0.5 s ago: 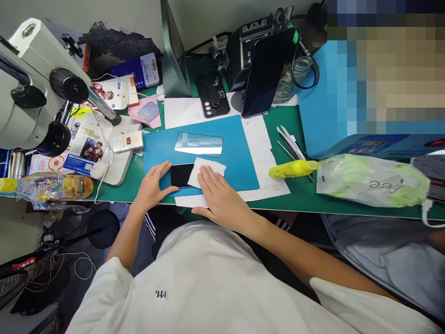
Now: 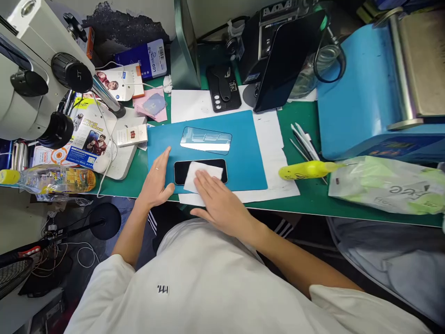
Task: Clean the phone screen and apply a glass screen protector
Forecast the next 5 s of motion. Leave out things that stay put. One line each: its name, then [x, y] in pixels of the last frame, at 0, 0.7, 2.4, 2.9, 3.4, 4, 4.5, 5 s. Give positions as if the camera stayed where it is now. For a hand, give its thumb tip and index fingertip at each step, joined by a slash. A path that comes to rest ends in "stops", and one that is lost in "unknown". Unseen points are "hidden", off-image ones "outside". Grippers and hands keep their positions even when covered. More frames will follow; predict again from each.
white cleaning cloth: [202, 176] [199, 173] [211, 166] [194, 164] [194, 168] [214, 174] [210, 175] [190, 175]
right hand: [188, 213]/[192, 179] [189, 196]/[186, 175] [195, 192]/[201, 163] [183, 201]/[184, 165] [179, 207]/[174, 173] [268, 100]/[277, 93] [258, 103]/[267, 99] [258, 101]/[265, 95]

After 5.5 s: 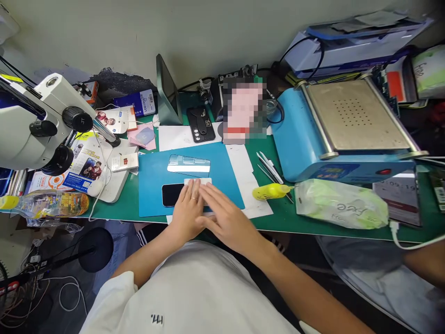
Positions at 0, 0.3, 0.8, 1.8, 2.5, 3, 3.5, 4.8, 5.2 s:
white cleaning cloth: [197, 186] [194, 192] [176, 188] [178, 186] [193, 193] [181, 185] [174, 194] [155, 178] [165, 168]
glass screen protector: [189, 164] [189, 164] [189, 164] [189, 164] [189, 164] [189, 164] [189, 164] [179, 167] [188, 161]
left hand: [212, 213]/[205, 187] [201, 214]/[201, 192] [186, 214]/[187, 191] [187, 209]/[187, 186] [203, 220]/[205, 196] [190, 208]/[192, 186] [185, 219]/[185, 197] [149, 178]/[153, 174] [181, 175]/[176, 145]
right hand: [199, 218]/[199, 183] [173, 221]/[180, 188] [157, 220]/[166, 188] [160, 212]/[168, 183] [178, 225]/[183, 192] [163, 208]/[173, 182] [158, 227]/[164, 195] [189, 175]/[190, 155] [197, 171]/[196, 150]

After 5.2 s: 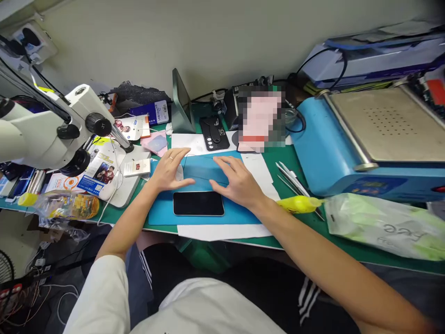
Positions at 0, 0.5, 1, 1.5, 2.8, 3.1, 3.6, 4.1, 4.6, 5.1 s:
glass screen protector: [202, 168] [205, 174] [204, 171] [209, 175] [202, 183] [196, 196] [206, 208] [205, 205] [203, 204] [201, 201]
left hand: [194, 182]/[190, 151] [197, 187]/[193, 164] [195, 185]/[187, 164] [190, 188]/[187, 171] [191, 193]/[184, 172] [190, 210]/[182, 186] [189, 224]/[187, 199] [193, 219]/[185, 198] [196, 218]/[195, 201] [188, 219]/[180, 191]
right hand: [211, 179]/[211, 158] [215, 184]/[216, 161] [212, 189]/[220, 155] [213, 189]/[213, 162] [211, 195]/[221, 163] [210, 208]/[209, 179] [218, 216]/[211, 189] [234, 187]/[215, 195] [222, 187]/[211, 193] [223, 212]/[213, 181]

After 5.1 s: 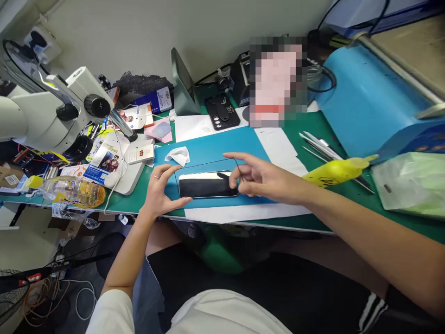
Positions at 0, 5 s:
left hand: [193, 198]/[182, 168] [197, 195]/[190, 178]

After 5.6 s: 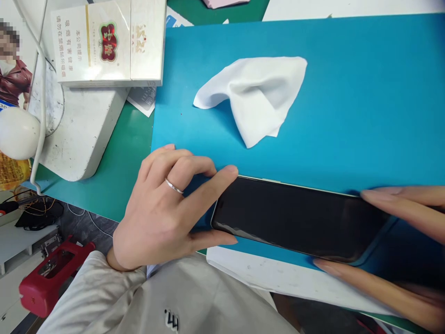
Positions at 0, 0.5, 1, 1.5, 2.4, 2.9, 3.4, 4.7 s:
glass screen protector: [296, 218] [299, 218] [328, 214] [372, 209] [340, 218] [361, 237] hidden hidden
left hand: [243, 232]/[239, 176] [242, 231]/[241, 177] [242, 226]/[245, 167] [236, 221]/[257, 158] [235, 230]/[241, 172] [251, 255]/[256, 177] [242, 240]/[259, 164] [233, 235]/[236, 157]

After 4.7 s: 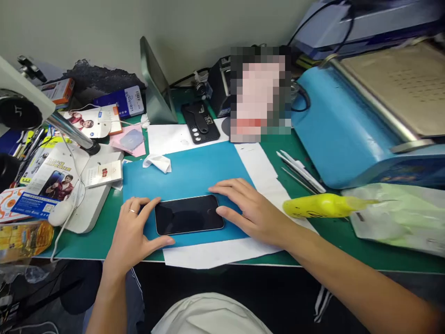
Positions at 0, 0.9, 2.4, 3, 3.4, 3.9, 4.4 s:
white cleaning cloth: [158, 163] [158, 163] [158, 163] [158, 163] [158, 163] [163, 164] [163, 190]
left hand: [173, 236]/[160, 198] [166, 224]/[159, 197] [167, 224]/[146, 181] [169, 230]/[153, 189] [163, 222]/[161, 198] [156, 167]/[161, 161] [166, 194]/[162, 198]
right hand: [215, 208]/[205, 193] [213, 221]/[201, 187] [210, 224]/[201, 191] [213, 226]/[201, 196] [214, 226]/[203, 195] [217, 224]/[206, 196] [229, 205]/[217, 194]

